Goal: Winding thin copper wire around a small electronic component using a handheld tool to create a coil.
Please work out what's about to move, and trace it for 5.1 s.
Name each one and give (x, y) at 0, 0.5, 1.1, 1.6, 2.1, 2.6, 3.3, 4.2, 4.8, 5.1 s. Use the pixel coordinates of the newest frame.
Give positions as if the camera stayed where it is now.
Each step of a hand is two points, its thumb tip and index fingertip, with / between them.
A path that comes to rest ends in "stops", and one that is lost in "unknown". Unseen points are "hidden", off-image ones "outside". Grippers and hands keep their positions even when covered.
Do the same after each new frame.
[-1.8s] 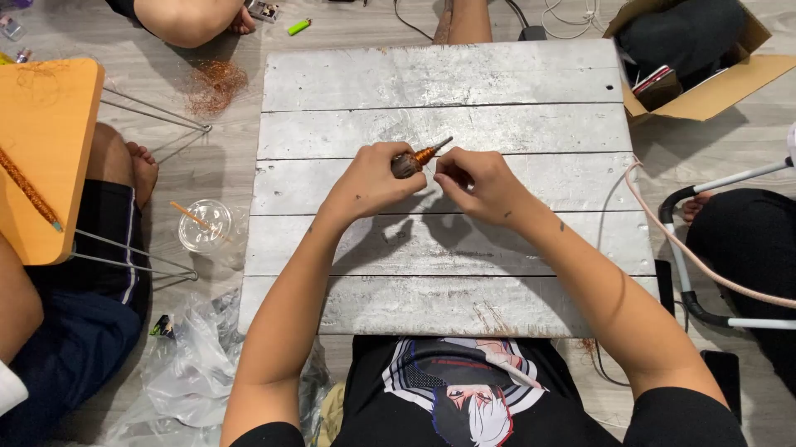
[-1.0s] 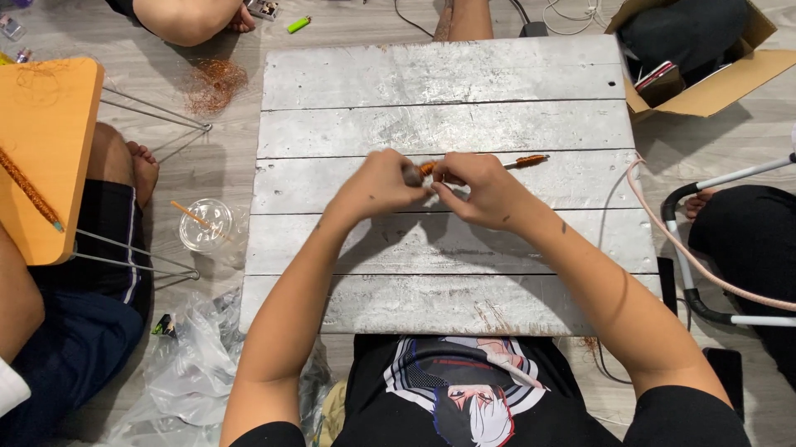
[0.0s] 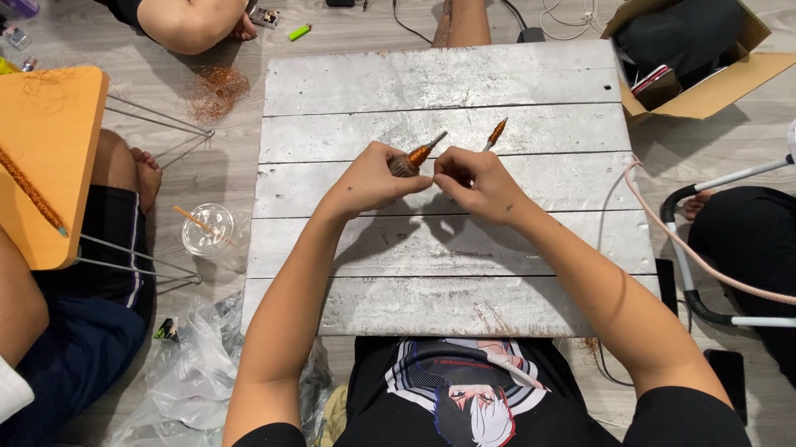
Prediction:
wooden-handled tool wound with copper wire: (415, 158) (436, 212) (413, 167) (416, 165) (435, 217) (413, 163) (426, 189) (410, 144) (349, 122) (321, 122)
thin rod with copper wire wound on both ends: (485, 151) (455, 146) (443, 145) (429, 154) (432, 169) hidden hidden (436, 189) (421, 194) (447, 182)
left hand: (426, 182)/(406, 190) (440, 235)/(420, 235) (425, 189)/(411, 195) (423, 189)/(409, 194) (435, 243)/(413, 241) (428, 185)/(404, 193) (443, 210)/(418, 216) (417, 149)/(424, 154) (341, 109)/(356, 115) (308, 106)/(325, 111)
right hand: (437, 179)/(436, 177) (440, 180)/(443, 178) (435, 173)/(432, 175) (438, 183)/(434, 181) (439, 177)/(439, 177) (437, 183)/(435, 180) (440, 183)/(444, 182) (443, 172)/(445, 171) (399, 193)/(421, 172) (450, 186)/(443, 162)

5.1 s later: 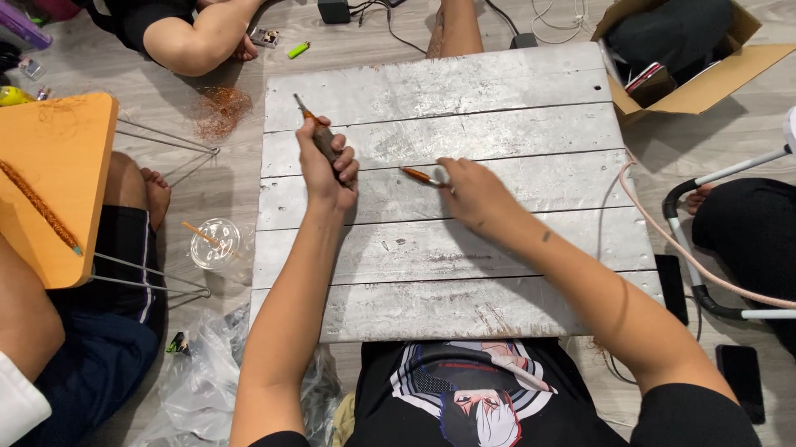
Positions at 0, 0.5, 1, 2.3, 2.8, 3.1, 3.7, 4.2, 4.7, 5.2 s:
wooden-handled tool wound with copper wire: (318, 133) (264, 132) (248, 131) (420, 176) (428, 195) (430, 193) (400, 151) (395, 150) (437, 198) (432, 193)
thin rod with copper wire wound on both ends: (442, 185) (508, 132) (532, 110) (494, 122) stops
left hand: (306, 118)/(322, 122) (243, 117)/(262, 121) (228, 118)/(245, 122) (437, 181)/(425, 167) (437, 209)/(428, 183) (434, 216)/(425, 200) (418, 165)/(390, 157) (408, 166)/(386, 151) (440, 216)/(422, 199) (438, 214)/(430, 192)
right hand: (446, 190)/(438, 166) (504, 136)/(504, 131) (534, 111)/(528, 104) (424, 189)/(426, 182) (447, 173)/(446, 171) (443, 182)/(440, 178) (442, 191)/(440, 190) (438, 194)/(440, 190) (455, 170)/(456, 168) (443, 182)/(451, 181)

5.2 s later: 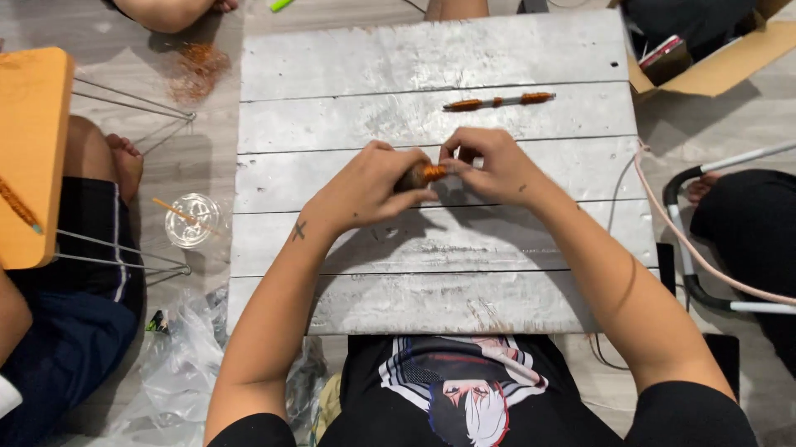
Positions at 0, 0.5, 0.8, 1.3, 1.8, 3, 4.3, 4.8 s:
wooden-handled tool wound with copper wire: (427, 174) (406, 145) (426, 178) (404, 136) (428, 185) (402, 153) (399, 150) (408, 163)
thin rod with copper wire wound on both ends: (499, 102) (499, 102) (499, 102) (498, 93) (498, 99) (481, 126) (441, 134) (425, 148)
left hand: (432, 198)/(424, 172) (414, 170)/(392, 153) (424, 198)/(423, 169) (413, 159)/(393, 138) (425, 204)/(420, 180) (416, 175)/(412, 155) (407, 175)/(395, 165) (418, 186)/(405, 182)
right hand: (439, 162)/(447, 160) (439, 181)/(445, 180) (440, 157)/(440, 153) (435, 170)/(434, 171) (435, 150)/(436, 149) (433, 160)/(437, 160) (430, 175)/(428, 171) (430, 174)/(430, 173)

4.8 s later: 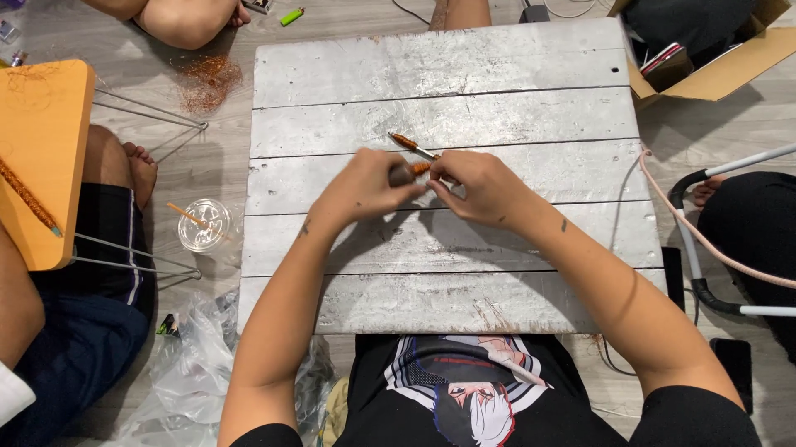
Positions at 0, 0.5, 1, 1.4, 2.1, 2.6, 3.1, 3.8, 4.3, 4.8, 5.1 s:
wooden-handled tool wound with copper wire: (413, 170) (425, 209) (416, 191) (408, 160) (416, 177) (428, 205) (408, 172) (408, 178) (408, 160) (434, 210) (416, 166)
thin rod with copper wire wound on both ends: (429, 155) (431, 173) (447, 178) (464, 218) (485, 215) (494, 199) (500, 192) (510, 182) (499, 157) (494, 158) (478, 150)
left hand: (422, 192)/(409, 188) (426, 230)/(418, 221) (421, 216)/(417, 211) (418, 184)/(407, 181) (424, 201)/(415, 194) (428, 229)/(426, 218) (414, 194)/(411, 186) (419, 199)/(419, 187) (414, 183)/(405, 181) (434, 232)/(431, 221) (428, 191)/(415, 179)
right hand: (434, 181)/(434, 179) (441, 172)/(442, 172) (439, 166)/(439, 164) (428, 176)/(431, 175) (434, 180)/(435, 176) (443, 161)/(444, 160) (436, 171)/(432, 170) (436, 176)/(433, 172) (435, 183)/(434, 180) (445, 178)/(447, 176) (438, 187)/(438, 183)

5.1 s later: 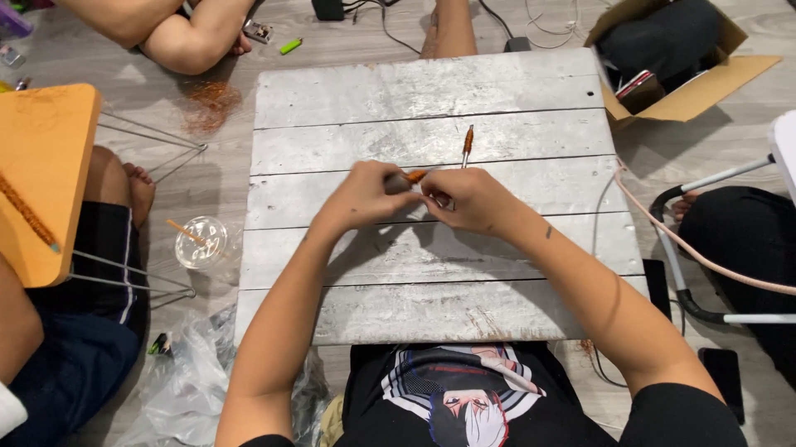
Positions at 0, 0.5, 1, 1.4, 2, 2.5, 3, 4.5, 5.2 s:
wooden-handled tool wound with copper wire: (407, 180) (421, 217) (408, 173) (417, 201) (413, 170) (425, 198) (414, 173) (419, 188) (416, 162)
thin rod with copper wire wound on both ends: (464, 165) (459, 165) (437, 162) (433, 166) (452, 173) (468, 179) (445, 208) (470, 211) (469, 187)
left hand: (419, 203)/(406, 193) (422, 236)/(413, 233) (416, 191)/(400, 195) (419, 219)/(414, 214) (422, 191)/(410, 189) (429, 221)/(425, 210) (424, 195)/(412, 186) (424, 212)/(419, 207) (425, 181)/(410, 192)
right hand: (428, 200)/(427, 195) (436, 193)/(438, 192) (431, 194)/(435, 191) (434, 183)/(438, 185) (439, 183)/(436, 182) (443, 176)/(443, 177) (437, 182)/(434, 181) (436, 172)/(436, 172) (440, 174)/(436, 171)

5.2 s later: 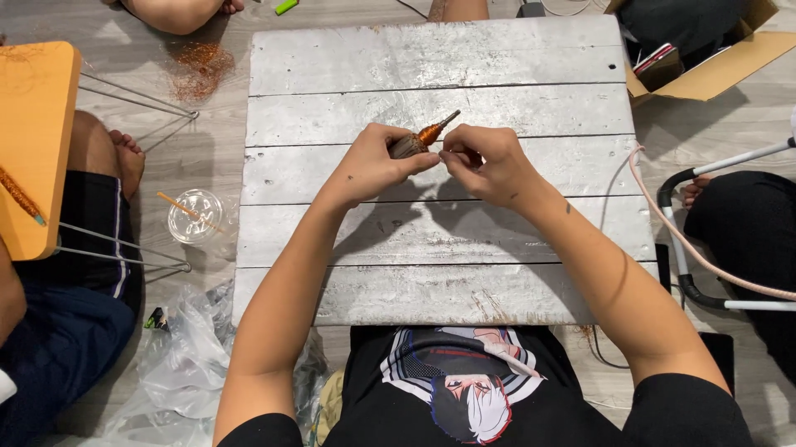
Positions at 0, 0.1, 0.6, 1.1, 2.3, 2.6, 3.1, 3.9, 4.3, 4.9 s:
wooden-handled tool wound with copper wire: (422, 139) (421, 139) (434, 182) (418, 142) (424, 151) (422, 159) (418, 149) (409, 139) (430, 201) (420, 191)
thin rod with copper wire wound on both ends: (478, 168) (478, 164) (478, 143) (488, 126) (447, 133) (447, 134) (429, 145) (438, 179) (449, 179) (459, 196)
left hand: (432, 160)/(415, 172) (433, 160)/(418, 172) (440, 201)/(419, 211) (429, 157)/(413, 175) (436, 174)/(416, 185) (435, 184)/(413, 188) (430, 172)/(404, 183) (423, 162)/(406, 173) (432, 219)/(422, 216) (427, 215)/(423, 209)
right hand: (447, 153)/(443, 150) (447, 150)/(443, 148) (443, 148)/(439, 150) (454, 154)/(446, 151) (448, 155)/(442, 155) (453, 155)/(446, 153) (448, 164)/(444, 161) (442, 169)/(440, 171) (440, 165)/(444, 163) (441, 157)/(444, 158)

